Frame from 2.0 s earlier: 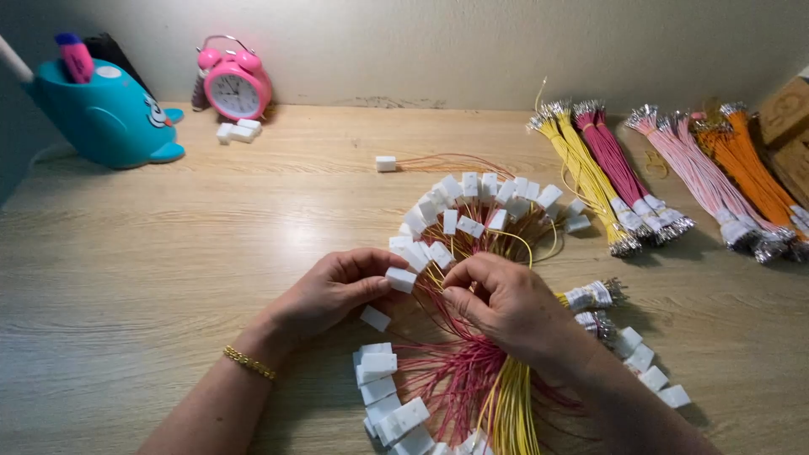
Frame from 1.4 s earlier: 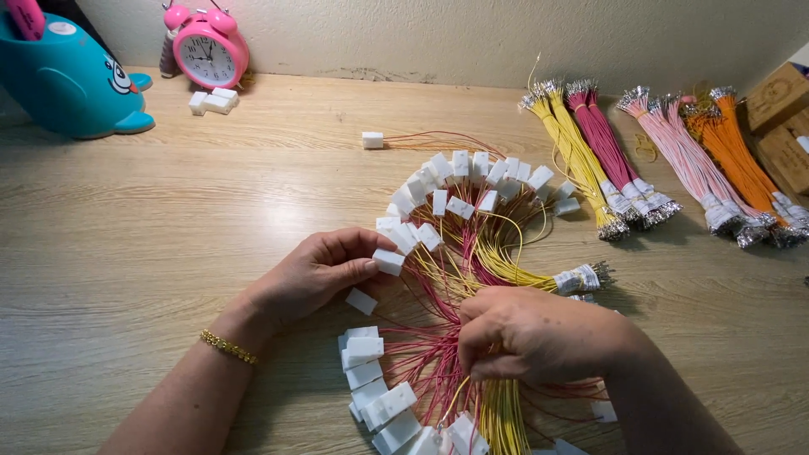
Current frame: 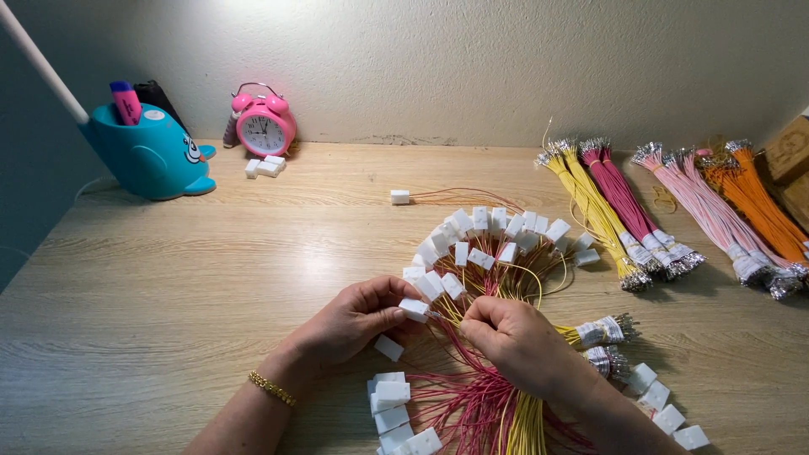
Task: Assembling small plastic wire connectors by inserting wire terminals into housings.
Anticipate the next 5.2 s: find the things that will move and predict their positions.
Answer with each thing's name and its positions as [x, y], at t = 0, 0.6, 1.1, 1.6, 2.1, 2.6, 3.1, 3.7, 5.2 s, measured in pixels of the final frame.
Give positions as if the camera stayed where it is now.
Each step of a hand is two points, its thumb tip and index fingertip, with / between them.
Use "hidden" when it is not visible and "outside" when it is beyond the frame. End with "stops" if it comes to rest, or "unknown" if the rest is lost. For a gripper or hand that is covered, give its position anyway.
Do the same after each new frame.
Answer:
left hand: [409, 312]/[422, 304] [411, 314]/[421, 303] [410, 316]/[421, 302] [410, 316]/[418, 304] [413, 316]/[421, 306] [414, 317]/[423, 308] [416, 322]/[425, 310] [422, 331]/[424, 315] [423, 333]/[423, 316]
right hand: [466, 324]/[476, 345] [461, 322]/[470, 343] [451, 318]/[460, 338] [447, 311]/[452, 323] [449, 311]/[459, 330] [451, 316]/[458, 332] [452, 322]/[459, 335] [444, 320]/[450, 334] [444, 323]/[450, 336]

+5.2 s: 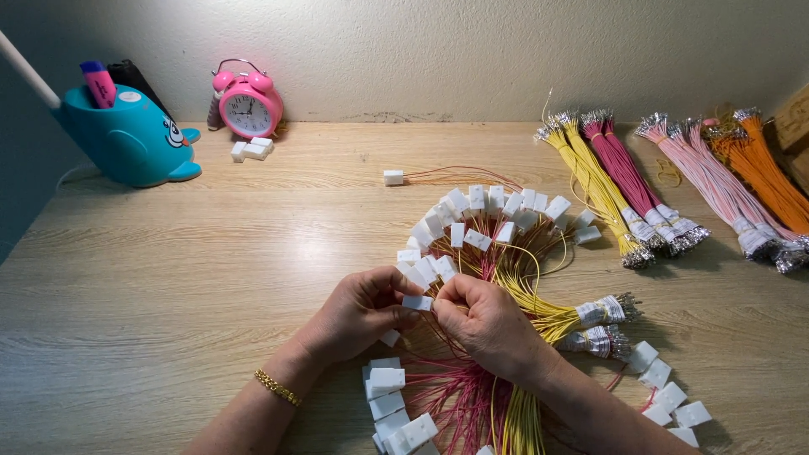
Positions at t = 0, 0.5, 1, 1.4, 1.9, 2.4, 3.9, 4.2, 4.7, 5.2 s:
white plastic connector housing: [417, 302] [417, 305] [418, 305] [419, 305] [419, 302] [417, 284] [414, 276] [414, 276] hidden hidden
left hand: [418, 317]/[418, 299] [418, 318]/[417, 302] [421, 317]/[419, 303] [421, 319]/[419, 305] [419, 316]/[424, 300] [413, 298]/[421, 276] [399, 330]/[414, 295] [399, 320]/[419, 296] [409, 321]/[416, 306] [410, 323]/[417, 308]
right hand: [439, 306]/[445, 320] [437, 307]/[442, 323] [439, 307]/[445, 322] [440, 304]/[447, 319] [444, 311]/[442, 315] [431, 321]/[425, 322] [434, 311]/[439, 329] [431, 317]/[436, 331] [488, 404]/[485, 404] [525, 397]/[532, 399]

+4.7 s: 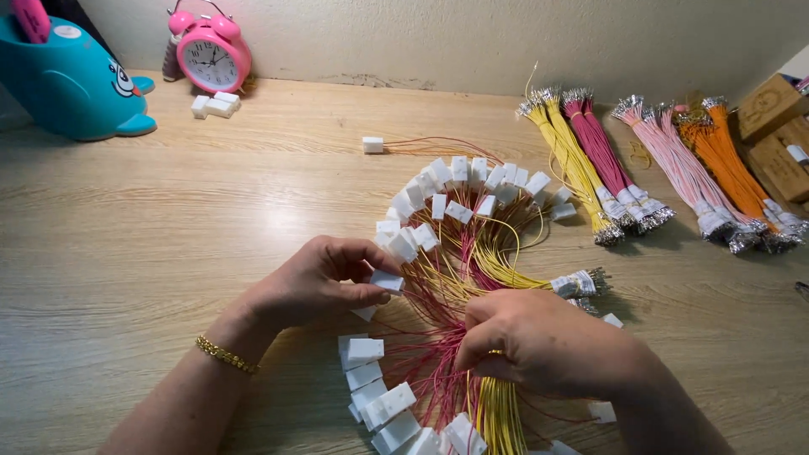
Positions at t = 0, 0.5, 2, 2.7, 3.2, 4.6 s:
yellow wire with metal terminal: hidden [492, 373] [423, 278] [415, 285] [414, 287] [409, 282]
right hand: [466, 377]/[464, 376] [503, 369]/[510, 371] [436, 281]/[442, 294] [421, 282]/[428, 293] [415, 282]/[419, 289] [415, 284]/[420, 296]

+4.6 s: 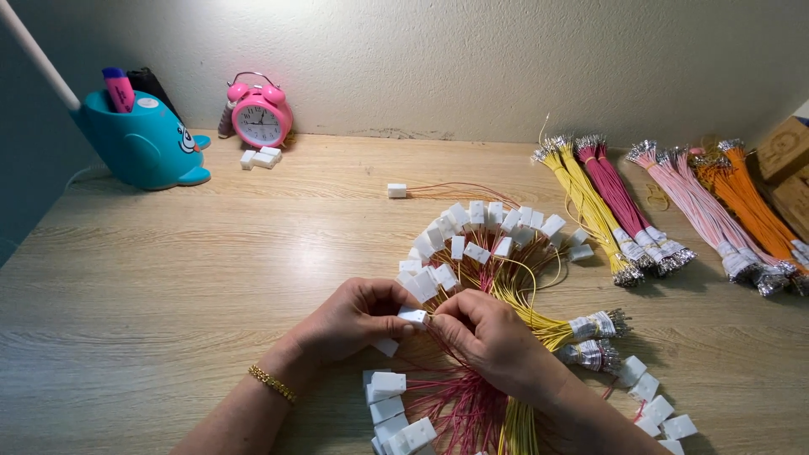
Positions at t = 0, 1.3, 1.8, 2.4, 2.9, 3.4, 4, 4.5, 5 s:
white plastic connector housing: [386, 346] [386, 346] [386, 346] [386, 346] [387, 341] [393, 268] [392, 269] [393, 268] [399, 269]
left hand: [413, 329]/[419, 315] [418, 331]/[422, 315] [419, 330]/[423, 318] [413, 316]/[416, 300] [412, 313]/[412, 303] [388, 260]/[407, 257] [392, 272]/[404, 256] [394, 278]/[408, 259] [398, 273]/[409, 261]
right hand: [437, 319]/[442, 331] [434, 321]/[442, 335] [436, 322]/[441, 333] [409, 357]/[405, 350] [413, 362]/[423, 357] [414, 279]/[419, 293] [415, 278]/[412, 282] [418, 276]/[416, 282] [476, 348]/[475, 351]

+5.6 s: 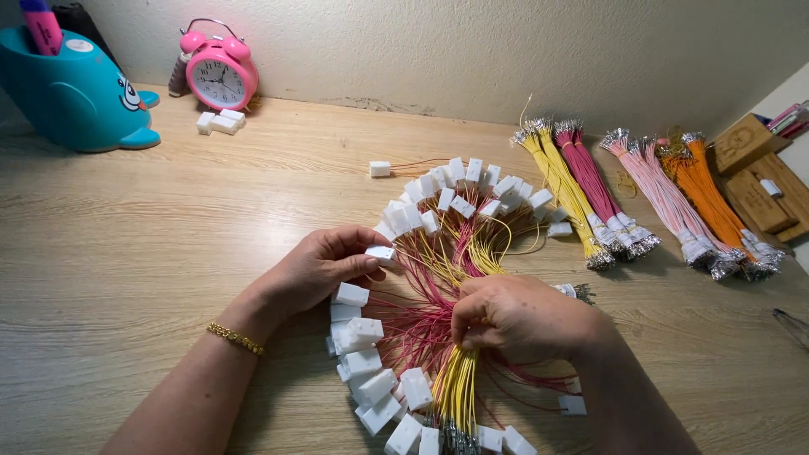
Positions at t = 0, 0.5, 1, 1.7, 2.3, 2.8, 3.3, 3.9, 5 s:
yellow wire with metal terminal: [458, 356] [466, 382] [521, 358] [412, 259] [419, 262] [415, 264] [412, 261] [414, 263] [405, 264]
right hand: [464, 345]/[459, 345] [467, 384]/[469, 376] [521, 354]/[513, 354] [419, 260]/[421, 274] [427, 256]/[428, 271] [419, 259]/[414, 251] [423, 261]/[431, 281] [423, 272]/[420, 280] [408, 273]/[408, 282]

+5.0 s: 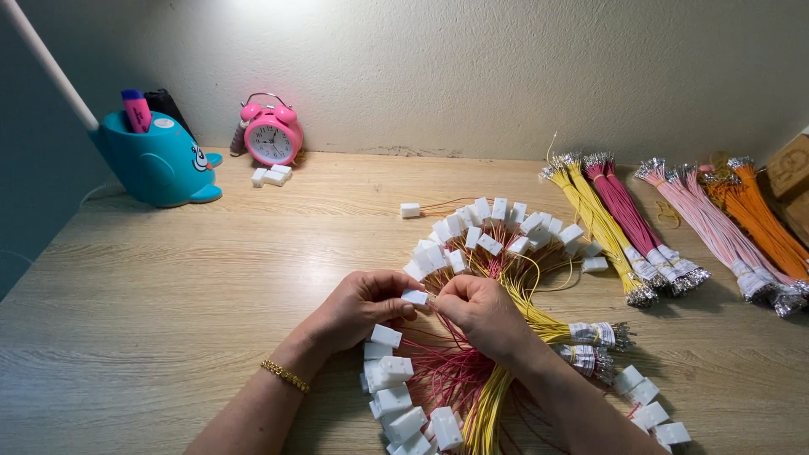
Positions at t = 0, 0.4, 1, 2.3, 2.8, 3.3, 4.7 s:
white plastic connector housing: [415, 297] [415, 295] [418, 298] [415, 278] hidden hidden hidden
left hand: [414, 308]/[422, 292] [413, 305]/[421, 293] [417, 308]/[426, 294] [410, 297]/[419, 266] [389, 264]/[413, 264] [403, 292]/[414, 272] [407, 305]/[416, 284]
right hand: [436, 308]/[436, 316] [439, 302]/[437, 311] [437, 308]/[432, 314] [416, 333]/[421, 327] [436, 309]/[439, 323] [434, 308]/[437, 319] [487, 404]/[482, 399]

